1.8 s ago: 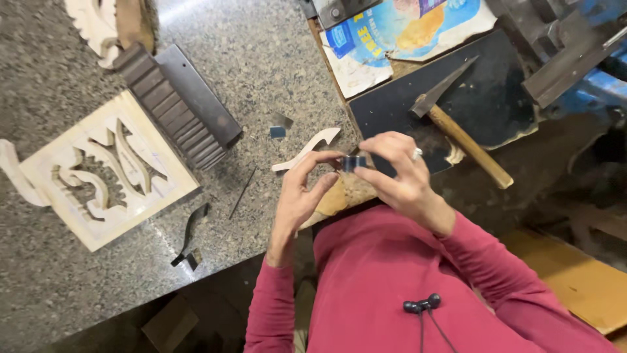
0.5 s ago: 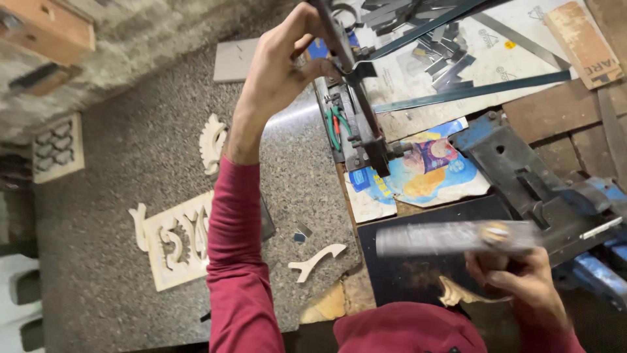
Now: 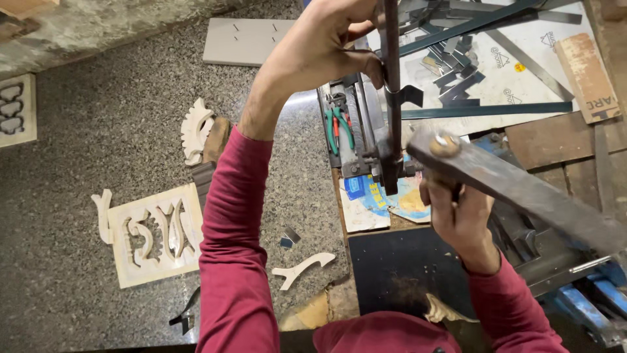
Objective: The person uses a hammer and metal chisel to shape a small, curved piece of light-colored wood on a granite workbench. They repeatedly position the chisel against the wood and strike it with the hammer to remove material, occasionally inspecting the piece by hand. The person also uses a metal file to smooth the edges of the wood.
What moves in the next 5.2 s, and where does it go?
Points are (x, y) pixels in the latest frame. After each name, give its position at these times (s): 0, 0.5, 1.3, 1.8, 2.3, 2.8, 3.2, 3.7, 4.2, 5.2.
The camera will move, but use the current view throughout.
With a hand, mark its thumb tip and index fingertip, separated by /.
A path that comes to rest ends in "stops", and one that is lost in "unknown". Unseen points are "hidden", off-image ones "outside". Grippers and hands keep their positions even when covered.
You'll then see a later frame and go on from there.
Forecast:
wooden-handled hammer: (480, 178) (473, 180) (460, 183) (449, 270) (487, 312) stops
bent dark steel strip: (405, 95) (411, 92) (406, 76) (405, 189) (334, 301) (330, 277) (332, 273) (333, 275) (341, 278) outside
curved forked light wood piece: (303, 267) (303, 267) (303, 267) (303, 267) (303, 267) (321, 269) (330, 265) (334, 269) (342, 271) (344, 255)
left hand: (383, 74)/(392, 24) (387, 77)/(392, 22) (384, 66)/(390, 34) (369, 206)/(373, 190) (326, 302)/(328, 291) (323, 284)/(319, 276) (331, 271)/(327, 263) (332, 270)/(326, 266) (334, 277)/(331, 263) outside
right hand: (435, 175)/(440, 156) (419, 162)/(426, 138) (432, 190)/(428, 185) (434, 284)/(442, 270) (350, 298)/(345, 293) (340, 285)/(340, 263) (341, 280)/(341, 261) (343, 283)/(340, 263) (346, 284)/(345, 274) (316, 294)/(309, 282)

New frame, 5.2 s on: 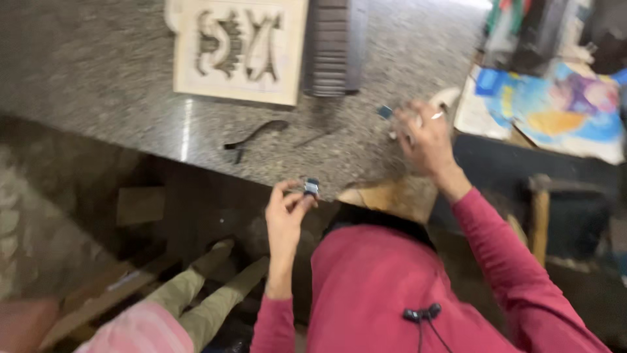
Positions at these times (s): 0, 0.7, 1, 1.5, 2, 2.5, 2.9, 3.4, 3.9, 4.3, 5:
wooden-handled hammer: (541, 208) (541, 208) (541, 208) (541, 208) (469, 234) (394, 261) (351, 271) (342, 278) (355, 304) (334, 291) (358, 321)
bent dark steel strip: (311, 188) (250, 212) (233, 203) (272, 223) (307, 210) (300, 207) (300, 206) (305, 210) (308, 207) stops
stepped metal block: (335, 47) (317, 40) (311, 74) (289, 174) stops
left hand: (308, 194)/(297, 180) (250, 219)/(245, 214) (231, 211)/(234, 206) (271, 235)/(274, 227) (306, 219)/(303, 217) (296, 210)/(289, 209) (300, 212)/(285, 210) (303, 212)/(289, 209) (303, 213)/(291, 209) stops
right hand: (398, 127)/(397, 111) (298, 75)/(313, 35) (314, 87)/(321, 46) (343, 183)/(356, 166) unknown

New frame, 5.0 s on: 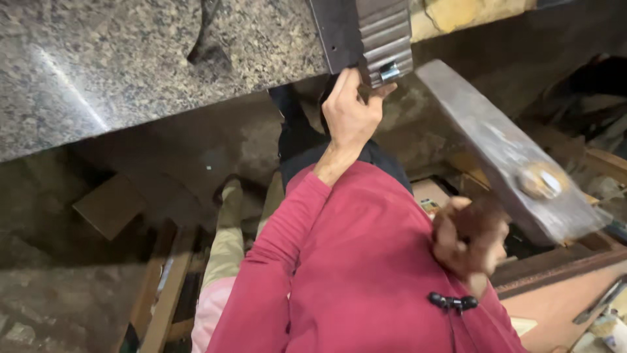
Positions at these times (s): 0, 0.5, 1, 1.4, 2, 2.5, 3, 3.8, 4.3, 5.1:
wooden-handled hammer: (509, 172) (424, 130) (477, 147) (447, 123) (511, 91) outside outside stops
bent dark steel strip: (389, 73) (379, 74) (384, 71) (381, 71) (380, 71) outside outside outside outside outside
left hand: (384, 85)/(363, 86) (382, 84)/(364, 84) (384, 83)/(362, 84) (387, 84)/(362, 86) (377, 84)/(357, 86) (444, 16)/outside outside outside outside outside
right hand: (434, 201)/(447, 192) (421, 199)/(441, 175) (431, 193)/(465, 178) (431, 193)/(465, 177) (477, 155)/(515, 131) outside outside outside outside outside

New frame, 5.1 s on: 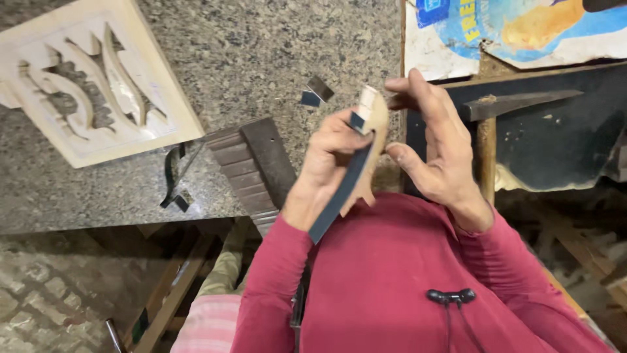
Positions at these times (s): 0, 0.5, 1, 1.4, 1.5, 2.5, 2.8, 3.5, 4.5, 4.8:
wooden-handled hammer: (488, 129) (488, 129) (488, 129) (488, 129) (488, 129) (488, 129) (435, 175) (322, 272) (370, 294) (332, 298)
bent dark steel strip: (351, 172) (366, 239) (363, 237) (330, 195) (343, 224) (264, 265) (268, 246) (259, 236) stops
curved forked light wood piece: (372, 147) (384, 203) (387, 184) (386, 134) (381, 136) (379, 146) hidden hidden hidden hidden
left hand: (366, 134)/(376, 113) (384, 195)/(400, 180) (383, 194)/(384, 173) (329, 200)/(316, 194) (343, 231)/(324, 230) (268, 270)/(264, 267) (263, 247)/(259, 245) (255, 235)/(249, 240) stops
right hand: (381, 146)/(408, 75) (393, 209)/(407, 161) (405, 204)/(413, 161) (395, 128)/(393, 100) (390, 141)/(389, 117) (458, 229)/(484, 216) unknown

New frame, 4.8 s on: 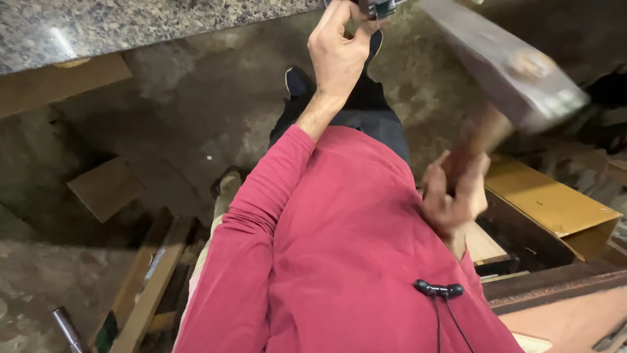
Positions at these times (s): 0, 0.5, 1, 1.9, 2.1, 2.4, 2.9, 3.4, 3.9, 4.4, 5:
wooden-handled hammer: (502, 93) (536, 111) (502, 90) (495, 79) (491, 81) (483, 90) (468, 83) (518, 118) (506, 109) (456, 61) (440, 56)
bent dark steel strip: (383, 8) (383, 7) (380, 4) (380, 9) (388, 20) (384, 20) (382, 11) (376, 8) (375, 8) outside hidden
left hand: (376, 17)/(358, 19) (373, 19)/(359, 23) (374, 14)/(360, 21) (376, 22)/(360, 28) (370, 27)/(367, 27) (367, 23)/(360, 27) (375, 12)/(358, 21) (378, 12)/(361, 17) (376, 9)/(360, 15) (388, 5)/(365, 12) (377, 8)/(360, 11)
right hand: (438, 165)/(479, 145) (447, 182)/(510, 174) (442, 168)/(496, 155) (445, 163)/(492, 143) (448, 163)/(489, 143) (442, 166)/(484, 150) (434, 157)/(459, 145) (436, 167)/(455, 158) (422, 156)/(445, 144) (429, 151)/(460, 135) (421, 157)/(444, 140)

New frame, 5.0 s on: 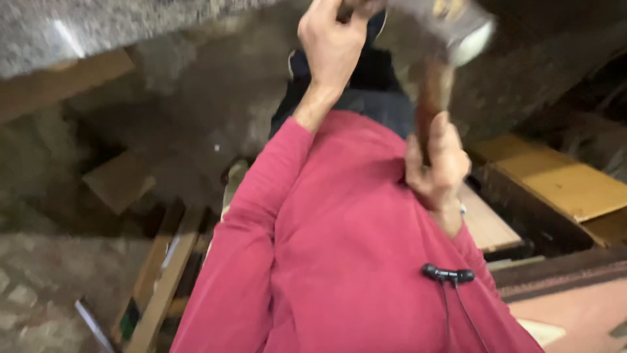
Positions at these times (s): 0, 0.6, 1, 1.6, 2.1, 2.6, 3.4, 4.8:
wooden-handled hammer: (441, 54) (485, 79) (442, 49) (545, 19) outside outside stops
left hand: (372, 7)/(354, 11) (371, 14)/(353, 19) (373, 8)/(353, 15) (374, 6)/(358, 15) outside outside outside outside
right hand: (421, 159)/(444, 141) (427, 151)/(470, 139) (423, 143)/(451, 119) (493, 104)/(539, 80) outside outside outside outside

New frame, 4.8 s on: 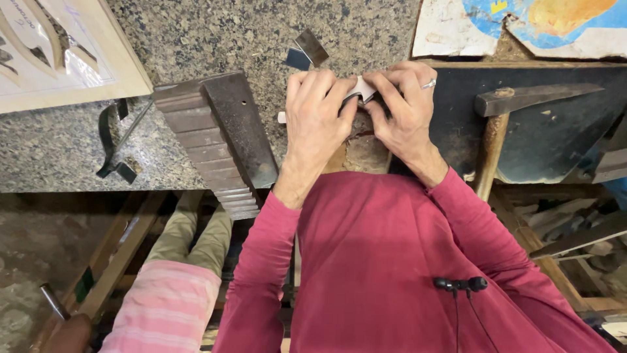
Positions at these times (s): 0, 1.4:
left hand: (355, 96)/(354, 81) (353, 100)/(344, 64)

